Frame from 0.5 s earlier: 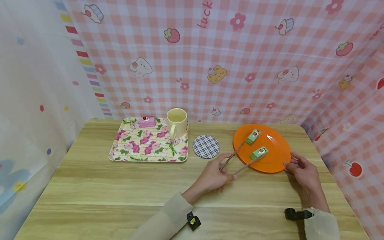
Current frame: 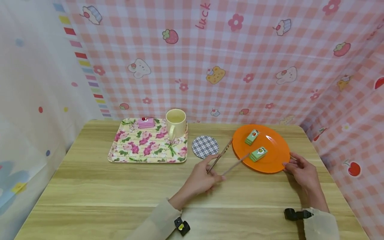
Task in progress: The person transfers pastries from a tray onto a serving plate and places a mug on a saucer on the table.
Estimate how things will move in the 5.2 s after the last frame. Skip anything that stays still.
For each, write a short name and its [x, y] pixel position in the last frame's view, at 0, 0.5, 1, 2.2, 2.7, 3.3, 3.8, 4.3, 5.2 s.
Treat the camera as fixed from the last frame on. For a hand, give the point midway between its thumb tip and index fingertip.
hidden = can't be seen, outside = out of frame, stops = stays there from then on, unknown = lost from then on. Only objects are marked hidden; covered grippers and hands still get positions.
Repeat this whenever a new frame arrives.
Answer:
metal tongs: [221, 166] [208, 161] [198, 157] [166, 138] [147, 136] [137, 134] [129, 136] stops
left hand: [221, 164] [209, 159] [199, 154] [167, 137] [151, 132] [140, 131] [132, 133] [132, 133] [131, 137]

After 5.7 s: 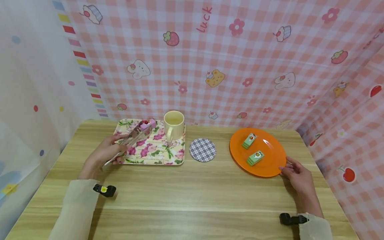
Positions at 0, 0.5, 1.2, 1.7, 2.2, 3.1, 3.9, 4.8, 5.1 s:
metal tongs: [128, 140] [131, 140] [129, 137] [131, 138] [133, 137] [131, 138] [135, 136] [155, 140] [162, 142]
pink cake slice with cherry: [148, 125] [149, 125] [147, 124] [149, 125] [150, 125] [148, 120] [156, 115] [176, 119] [183, 121]
left hand: [131, 140] [134, 140] [133, 138] [134, 141] [133, 142] [132, 141] [138, 139] [155, 144] [162, 145]

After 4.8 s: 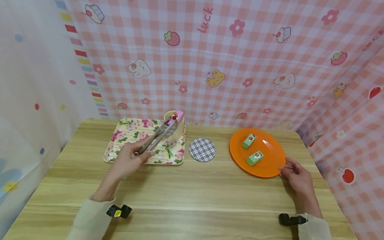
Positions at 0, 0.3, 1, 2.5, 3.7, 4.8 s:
metal tongs: [155, 139] [162, 141] [175, 146] [214, 151] [235, 150] [246, 148]
pink cake slice with cherry: [176, 119] [183, 121] [197, 126] [236, 137] [257, 139] [265, 140]
left hand: [155, 143] [162, 145] [175, 149] [210, 154] [231, 152] [241, 150]

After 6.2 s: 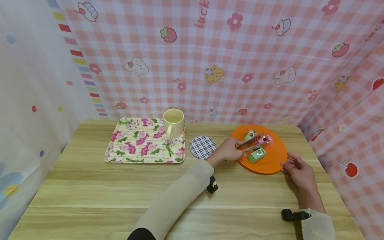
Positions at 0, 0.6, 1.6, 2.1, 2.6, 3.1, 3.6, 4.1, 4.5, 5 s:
metal tongs: [248, 145] [246, 143] [233, 147] [221, 149] [205, 145] [188, 140] [169, 140] [147, 143] [138, 151] [129, 159]
left hand: [244, 147] [243, 144] [231, 147] [221, 148] [206, 144] [190, 138] [171, 137] [150, 139] [140, 148] [132, 153]

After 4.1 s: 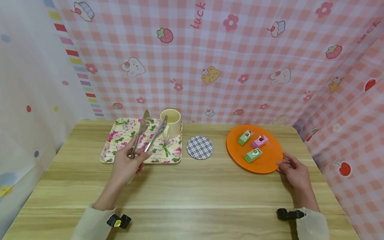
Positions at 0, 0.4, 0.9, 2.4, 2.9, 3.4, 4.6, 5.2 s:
metal tongs: [143, 143] [134, 151] [126, 159] [123, 168] stops
left hand: [146, 140] [137, 148] [128, 153] [122, 154] [131, 148] [143, 140] [166, 129] [169, 129]
right hand: [275, 156] [275, 156] [275, 156] [274, 156] [276, 154] [272, 147] [227, 145] [208, 146]

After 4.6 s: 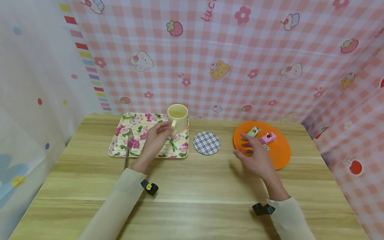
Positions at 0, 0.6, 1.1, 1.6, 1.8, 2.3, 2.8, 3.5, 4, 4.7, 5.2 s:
pale yellow mug: [178, 118] [178, 118] [178, 118] [178, 118] [178, 119] [178, 121] [184, 122] [194, 125] [202, 128] [209, 133] [209, 133]
left hand: [173, 124] [176, 125] [177, 125] [175, 127] [173, 127] [174, 129] [179, 130] [187, 133] [194, 135] [202, 141] [200, 142]
right hand: [234, 142] [215, 142] [211, 144] stops

